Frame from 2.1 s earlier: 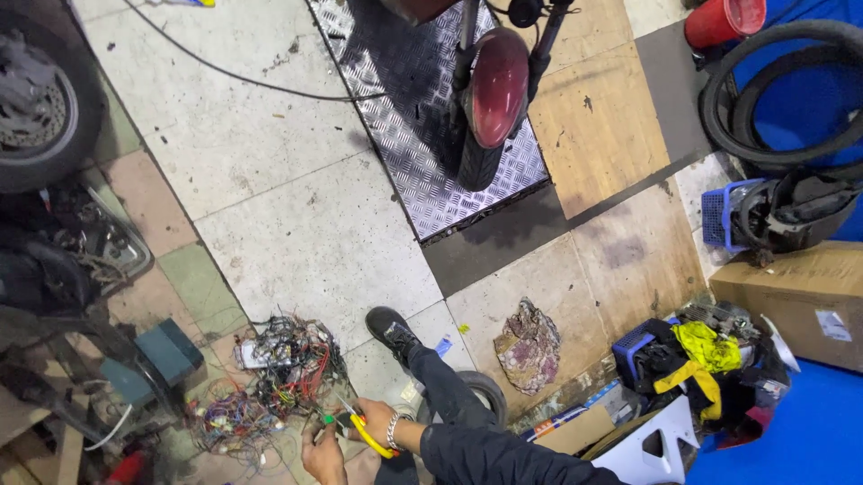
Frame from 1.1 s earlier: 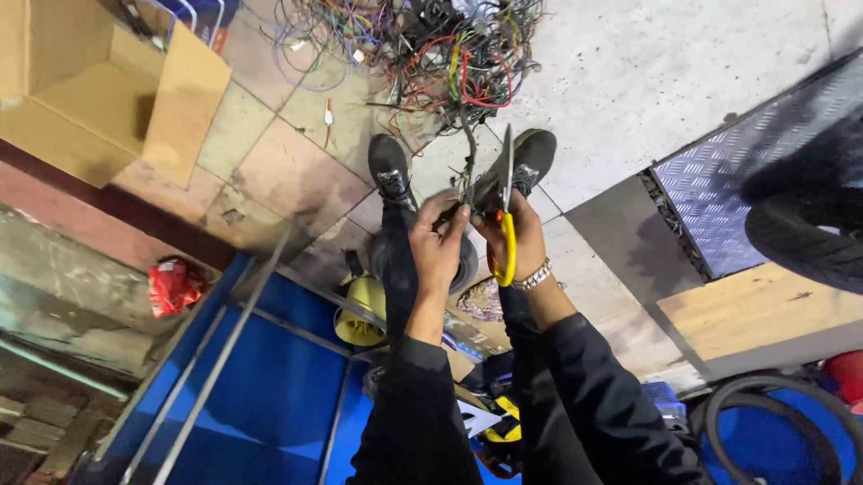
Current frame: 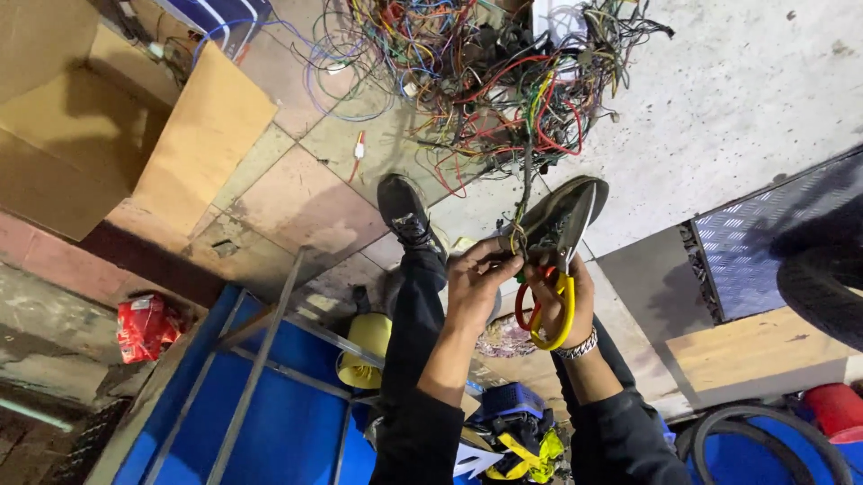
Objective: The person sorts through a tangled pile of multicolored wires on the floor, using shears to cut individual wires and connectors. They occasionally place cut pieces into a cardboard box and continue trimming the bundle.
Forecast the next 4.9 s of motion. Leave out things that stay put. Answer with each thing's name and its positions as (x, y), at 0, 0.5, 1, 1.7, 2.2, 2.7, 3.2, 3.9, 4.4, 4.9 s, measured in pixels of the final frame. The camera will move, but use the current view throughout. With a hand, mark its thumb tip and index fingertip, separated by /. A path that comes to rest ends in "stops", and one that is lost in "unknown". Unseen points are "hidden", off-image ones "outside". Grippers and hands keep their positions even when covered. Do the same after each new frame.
yellow and red handled shears: (561, 269) (566, 267) (567, 270) (570, 260) (589, 191) (609, 203) (627, 206) (615, 206) (610, 205) (592, 187)
dark tangled wiring harness: (529, 92) (531, 100) (530, 117) (521, 121) (478, 152) (481, 124) (485, 137) (477, 141) (478, 141) (526, 95)
multicolored thin wire tangle: (391, 43) (391, 43) (391, 43) (391, 43) (391, 43) (408, 65) (388, 65) (379, 79) (380, 93) (386, 100)
left hand: (525, 263)/(516, 244) (523, 261)/(515, 245) (510, 259)/(508, 248) (501, 249)/(502, 238) (376, 139)/(378, 120) (386, 79)/(392, 81) (379, 60)/(376, 50) (391, 69)/(390, 68) (360, 29)/(360, 18) (372, 2)/outside
right hand: (519, 269)/(535, 266) (528, 267)/(545, 264) (530, 271)/(547, 268) (530, 262)/(550, 254) (569, 220)/(563, 195) (590, 216)/(583, 202) (606, 227)/(598, 201) (593, 226)/(591, 207) (594, 225)/(588, 206) (571, 207)/(576, 175)

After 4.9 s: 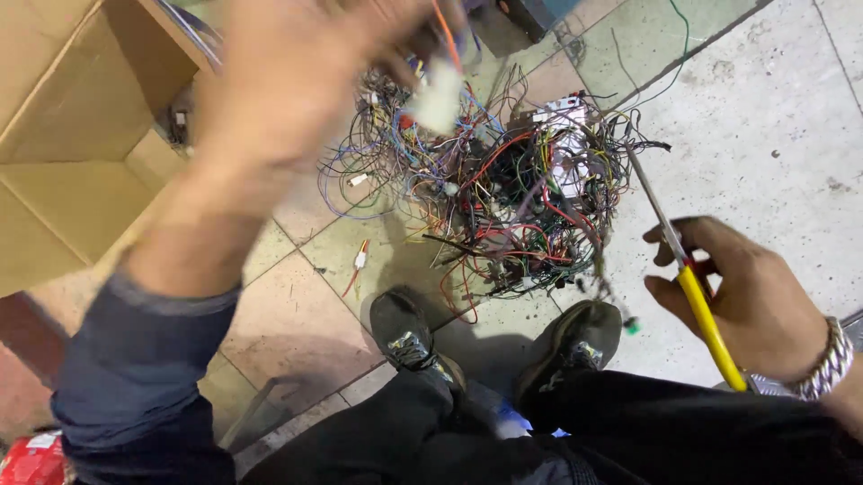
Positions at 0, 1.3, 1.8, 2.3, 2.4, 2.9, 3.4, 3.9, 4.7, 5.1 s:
yellow and red handled shears: (685, 269) hidden hidden hidden (643, 301) (518, 222) (525, 231) (542, 260) (572, 264) (574, 274)
multicolored thin wire tangle: (405, 141) (458, 88) (434, 103) (380, 72) stops
orange wire with connector: hidden hidden hidden hidden hidden (387, 173) (328, 153) (308, 145) (311, 159) (311, 159)
short white wire: hidden hidden hidden hidden hidden (448, 158) (448, 158) (448, 158) (404, 244) (385, 283)
left hand: outside (431, 61)/(444, 71) (410, 61)/(418, 88) (417, 158)/(417, 159) (438, 168)/(426, 177) (369, 189)/(377, 199) (311, 167)/(325, 173) (285, 161)/(293, 155) (478, 167)/(476, 144) (439, 255)/(446, 245)

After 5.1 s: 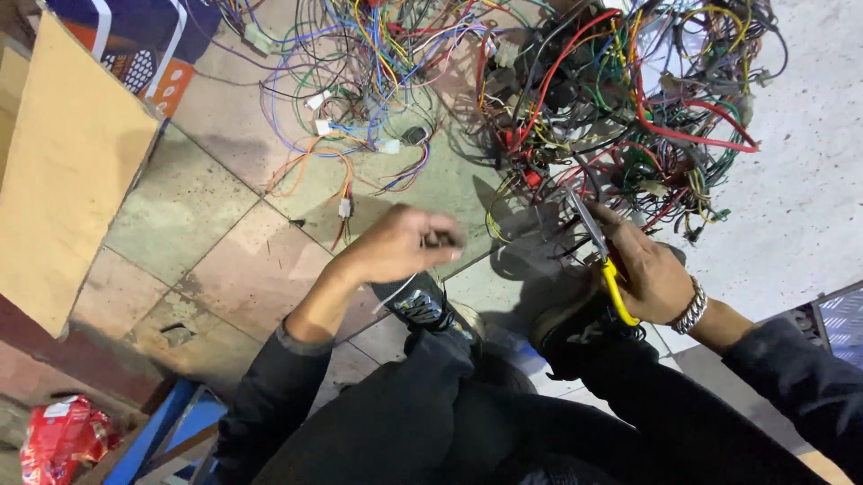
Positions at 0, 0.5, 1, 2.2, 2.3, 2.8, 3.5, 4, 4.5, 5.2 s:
yellow and red handled shears: (605, 260) (612, 264) (673, 266) (782, 197) (750, 181) (760, 176) (773, 229) (818, 258) (841, 201) (797, 263)
dark tangled wiring harness: (627, 115) (627, 115) (627, 115) (595, 122) (584, 118) (582, 119) (582, 128) (621, 131) (593, 124) (540, 142)
silver controller box with leads: (669, 38) (669, 38) (669, 38) (669, 38) (669, 38) (669, 38) (669, 38) (669, 38) (669, 38) (726, 114)
short white wire: (398, 290) (436, 231) (406, 154) (474, 208) (474, 208) (474, 208) (474, 208) hidden hidden hidden
left hand: (455, 253)/(463, 240) (440, 194)/(440, 185) (410, 176)/(411, 169) (659, 225)/(680, 163) (666, 229)/(663, 188) (362, 151)/(345, 174) (400, 156)/(382, 119) (613, 248)/(622, 234) (530, 207)/(508, 195) (440, 198)/(375, 154)
right hand: (600, 278)/(600, 234) (605, 276)/(606, 233) (660, 270)/(659, 233) (695, 181)/(714, 184) (678, 168)/(693, 171) (675, 180)/(701, 166) (693, 247)/(717, 225) (707, 253)/(720, 234) (718, 210)/(750, 173) (611, 168)/(627, 142)

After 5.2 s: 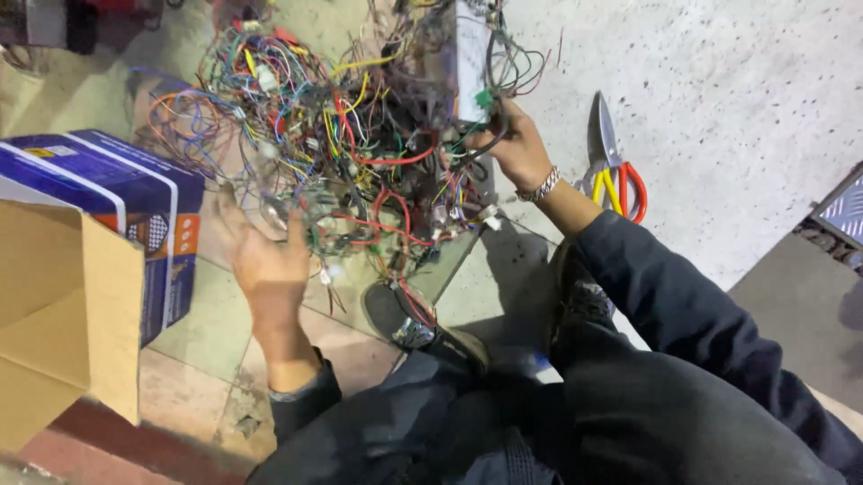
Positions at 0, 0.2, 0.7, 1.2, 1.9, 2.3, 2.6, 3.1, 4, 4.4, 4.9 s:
dark tangled wiring harness: (384, 141) (372, 135) (357, 154) (322, 153) (478, 160) stops
silver controller box with leads: (465, 65) (458, 80) (524, 71) (804, 29) outside (831, 104) (826, 107) (827, 94) (802, 106) (781, 110) (724, 116)
left hand: (302, 213)/(227, 191) (472, 203)/(429, 139) (278, 135)/(260, 138) (224, 173)/(219, 155) (390, 195)/(359, 169) (580, 231)/(579, 207) (588, 213)/(585, 205) (613, 251)/(630, 222) (579, 245)/(585, 213) (530, 216)/(533, 181) (538, 224)/(539, 202)
right hand: (461, 143)/(474, 117) (458, 121)/(469, 122) (509, 112)/(520, 98) (763, 58)/(729, 41) outside/(796, 56) (801, 93)/(707, 79) (778, 93)/(700, 94) (752, 91)/(683, 91) (755, 103)/(687, 102) (757, 113)/(696, 98) (753, 106)/(645, 121)

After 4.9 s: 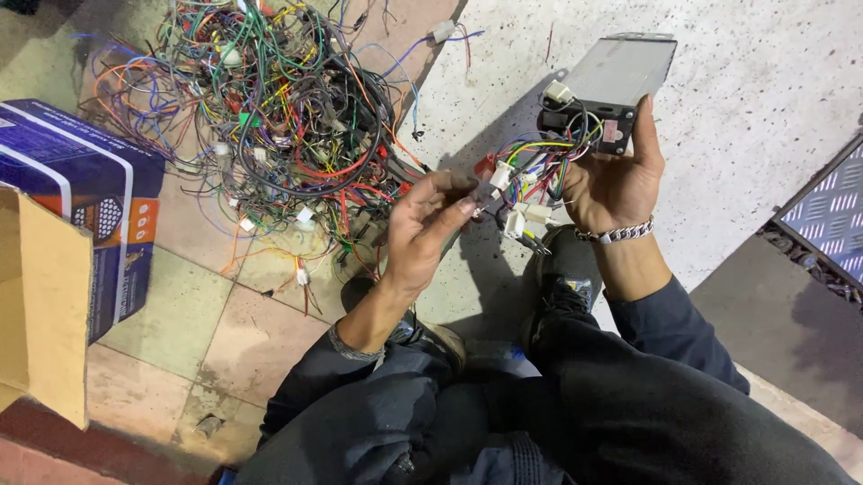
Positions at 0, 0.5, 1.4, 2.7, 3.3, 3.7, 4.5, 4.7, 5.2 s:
dark tangled wiring harness: (297, 128) (297, 128) (297, 128) (410, 136) (393, 195) (324, 245) (343, 213) stops
silver controller box with leads: (616, 88) (607, 90) (381, 203) stops
left hand: (470, 205)/(473, 184) (498, 233)/(495, 205) (414, 206)/(385, 168) (485, 243)/(485, 234) (436, 282)/(454, 259) (271, 188)/(280, 139) outside outside (303, 97)/(323, 62)
right hand: (664, 84)/(579, 104) (644, 110)/(596, 111) (534, 184)/(547, 127) (409, 192)/(382, 165) (435, 210)/(417, 178) (362, 233)/(313, 159) (430, 190)/(408, 145) (438, 189)/(418, 143) (445, 202)/(409, 140)

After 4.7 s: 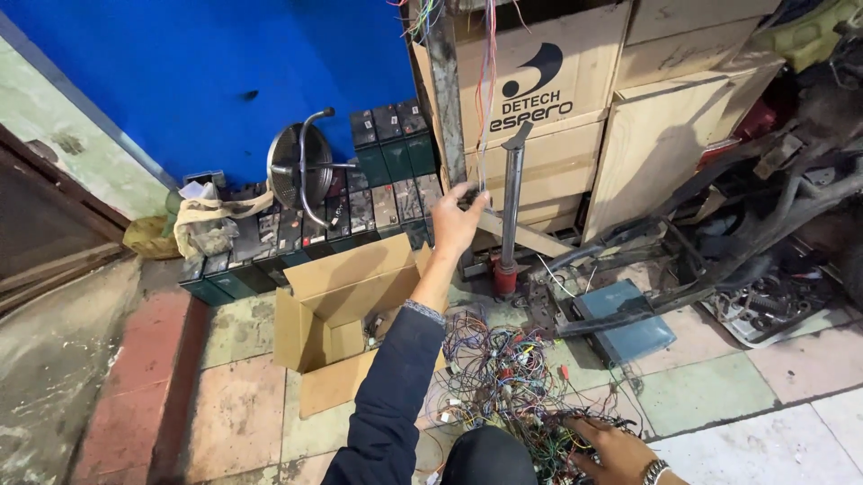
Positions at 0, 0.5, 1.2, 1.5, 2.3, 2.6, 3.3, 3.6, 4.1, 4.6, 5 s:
dark tangled wiring harness: (566, 445) (566, 445) (539, 457) (523, 447) (532, 439) (534, 437) (533, 432) (534, 429) (531, 421) (512, 399) (512, 399)
orange wire with connector: (376, 424) (376, 424) (376, 424) (376, 424) (376, 424) (376, 424) (376, 424) (397, 395) (391, 397) (372, 393) (372, 393)
left hand: (485, 196)/(474, 186) (547, 363)/(539, 347) (489, 456)/(482, 438) (447, 460)/(448, 432) (450, 458)/(452, 440) (455, 456)/(458, 436) (391, 395)/(391, 387) (398, 403)/(390, 391) (390, 401)/(381, 392) (402, 409)/(404, 404) (433, 444)/(434, 431)
right hand: (574, 457)/(566, 420) (566, 468)/(554, 413) (569, 455)/(564, 438) (560, 467)/(575, 476) (575, 473)/(589, 480) (578, 472)/(591, 481) (590, 452)/(597, 433) (586, 453)/(590, 443) (577, 450)/(578, 442) (480, 479)/(475, 460) outside/(474, 466)

